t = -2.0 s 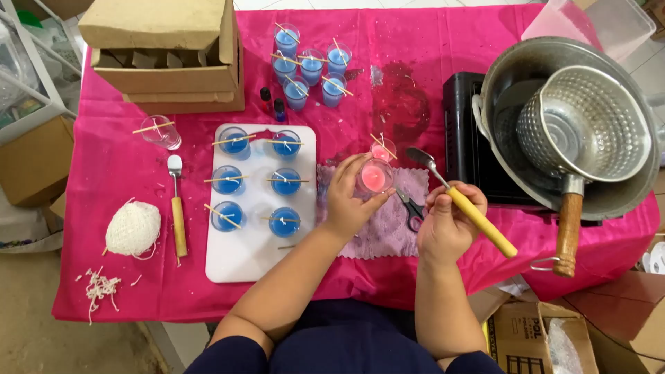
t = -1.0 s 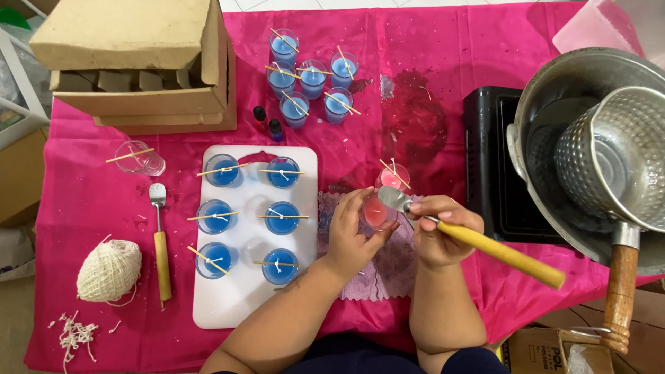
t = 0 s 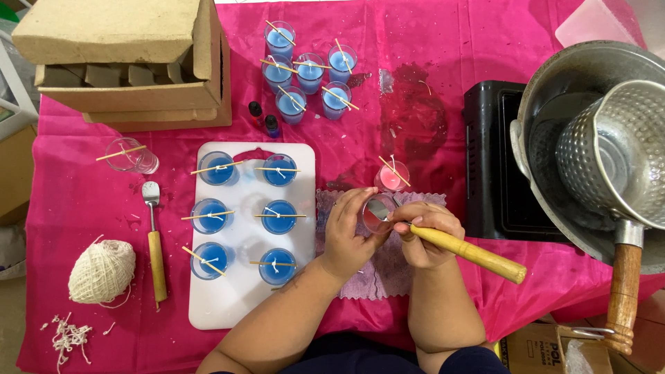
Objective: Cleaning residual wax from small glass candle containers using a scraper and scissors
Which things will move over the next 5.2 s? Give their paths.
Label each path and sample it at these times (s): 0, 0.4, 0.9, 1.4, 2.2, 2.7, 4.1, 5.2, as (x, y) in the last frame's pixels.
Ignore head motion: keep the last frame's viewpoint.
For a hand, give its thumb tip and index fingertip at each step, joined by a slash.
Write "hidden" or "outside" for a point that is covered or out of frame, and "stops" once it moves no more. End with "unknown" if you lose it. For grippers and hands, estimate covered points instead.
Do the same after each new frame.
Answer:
small glass with pink candle: (376, 213) (375, 210) (375, 207) (375, 209) (367, 205) (367, 204) (384, 179) (383, 187)
metal scraper with wooden handle: (447, 242) (441, 238) (449, 232) (443, 231) (440, 230) (433, 231) (473, 228) (446, 218)
left hand: (391, 218)/(372, 191) (391, 216)/(371, 189) (386, 214)/(366, 188) (391, 214)/(371, 188) (384, 207)/(357, 191) (383, 207)/(360, 190) (404, 192)/(373, 166) (395, 194)/(373, 171)
right hand: (395, 225)/(416, 223) (392, 222)/(410, 221) (404, 222)/(418, 220) (397, 220)/(410, 220) (395, 216)/(411, 217) (390, 216)/(404, 216) (452, 207)/(465, 213) (408, 201)/(422, 202)

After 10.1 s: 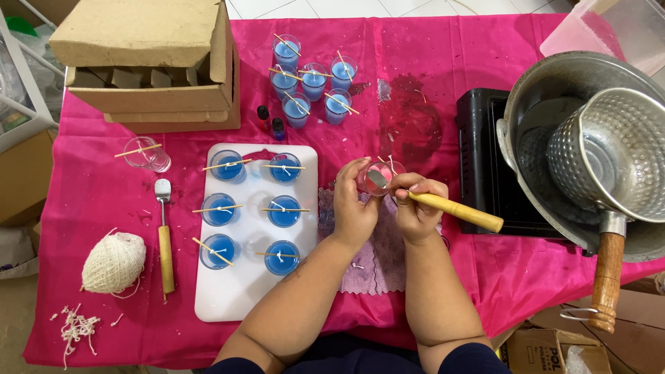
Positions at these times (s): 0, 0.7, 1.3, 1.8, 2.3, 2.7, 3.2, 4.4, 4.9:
small glass with pink candle: (375, 179) (376, 176) (369, 181) (373, 179) (375, 181) (374, 180) (374, 180) (383, 194) (374, 185)
metal scraper with wooden handle: (434, 201) (446, 202) (447, 192) (437, 189) (433, 186) (429, 186) (439, 196) (447, 191) (457, 197)
left hand: (386, 184)/(367, 165) (392, 187)/(366, 161) (397, 192)/(360, 168) (387, 187)/(366, 161) (389, 188)/(371, 163) (389, 189)/(370, 164) (389, 186)/(366, 164) (391, 205)/(387, 175) (392, 202)/(368, 169)
right hand: (399, 191)/(411, 191) (416, 188)/(427, 188) (411, 178)/(439, 175) (400, 183)/(418, 179) (397, 180)/(413, 178) (391, 181)/(409, 179) (403, 186)/(419, 185) (418, 177)/(430, 180) (428, 186)/(437, 179)

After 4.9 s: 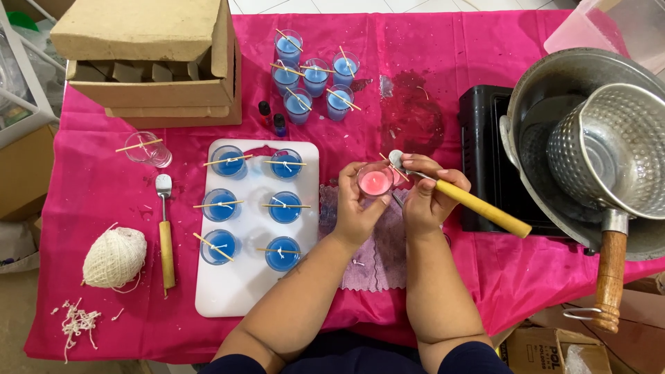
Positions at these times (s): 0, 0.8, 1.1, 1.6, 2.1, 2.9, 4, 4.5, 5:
small glass with pink candle: (375, 182) (375, 188) (375, 187) (375, 185) (371, 184) (360, 166) (358, 154) stops
metal scraper with wooden handle: (459, 194) (443, 195) (440, 192) (440, 194) (435, 185) (404, 163) (412, 148) (402, 160) (403, 166)
left hand: (394, 199)/(369, 166) (393, 186)/(372, 172) (391, 185)/(371, 171) (387, 184)/(371, 171) (388, 183)/(369, 170) (376, 174)/(343, 156) (372, 188)/(368, 167) (382, 199)/(380, 188) (391, 196)/(379, 176)
right hand: (430, 183)/(439, 176) (392, 186)/(412, 184) (391, 184)/(407, 181) (389, 183)/(407, 184) (388, 177)/(409, 178) (396, 170)/(389, 164) (411, 163)/(423, 147) (415, 180)/(408, 168) (387, 180)/(414, 143)

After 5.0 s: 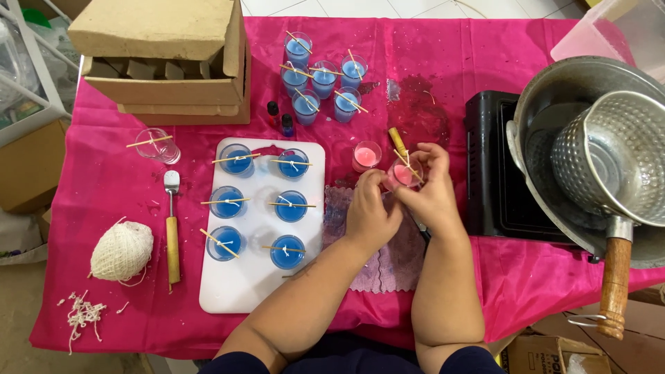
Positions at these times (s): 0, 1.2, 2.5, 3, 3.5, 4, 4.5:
small glass with pink candle: (403, 175) (382, 185) stops
black-handled scissors: (420, 223) (422, 231) (406, 214) (406, 214) (407, 212) (409, 212) (423, 195)
thin wooden wick-holder stick: (408, 166) (385, 174) stops
left hand: (396, 199)/(386, 179) (402, 193)/(373, 171) stops
right hand: (393, 183)/(421, 147) (430, 258)/(435, 239) (416, 244)/(420, 221) (417, 246)/(420, 222) (418, 243)/(420, 221) (421, 239)/(421, 220) (428, 227)/(434, 209)

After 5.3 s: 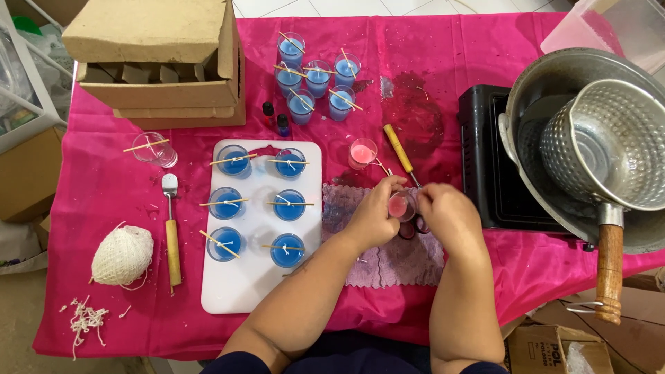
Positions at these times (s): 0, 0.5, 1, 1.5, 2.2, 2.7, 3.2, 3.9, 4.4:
thin wooden wick-holder stick: (380, 164) (380, 162) (380, 163) (385, 160) (395, 161) (376, 179) (383, 182) (391, 191) (411, 224)
left hand: (391, 219)/(404, 180) (386, 208)/(400, 177) (382, 202)/(390, 174) (380, 196)/(385, 177) (379, 183)/(376, 171) (379, 177)/(380, 176) (361, 177)/(364, 179) (364, 180)/(372, 187) (404, 217)/(389, 223)
right hand: (418, 200)/(420, 198) (391, 172)/(391, 164) (389, 176)/(391, 170) (389, 175)/(392, 171) (395, 171)/(396, 166) (386, 183)/(389, 181) (392, 184)/(396, 183) (411, 192)/(410, 194) (430, 210)/(424, 213)

